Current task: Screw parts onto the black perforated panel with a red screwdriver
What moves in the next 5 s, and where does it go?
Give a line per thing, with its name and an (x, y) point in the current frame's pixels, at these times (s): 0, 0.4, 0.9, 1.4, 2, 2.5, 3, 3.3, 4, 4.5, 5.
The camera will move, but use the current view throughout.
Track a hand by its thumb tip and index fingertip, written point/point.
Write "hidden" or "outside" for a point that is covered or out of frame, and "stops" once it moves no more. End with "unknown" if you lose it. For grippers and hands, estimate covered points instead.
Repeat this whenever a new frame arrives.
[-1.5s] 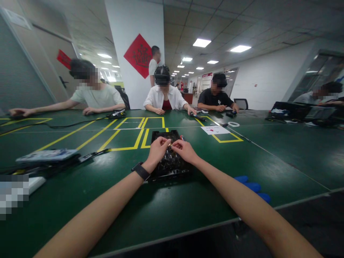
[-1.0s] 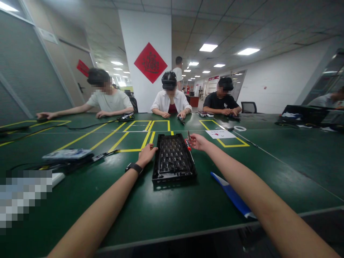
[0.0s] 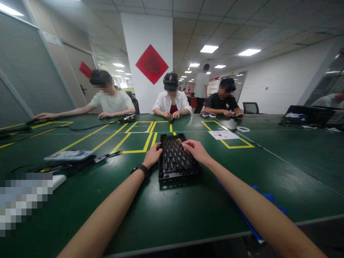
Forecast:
small brush with tan bristles: (182, 144) (172, 165) (171, 171) stops
right hand: (183, 145)/(181, 146) (175, 167)/(174, 165) (176, 173)/(172, 171) (175, 173)/(173, 172) (177, 174)/(175, 170) stops

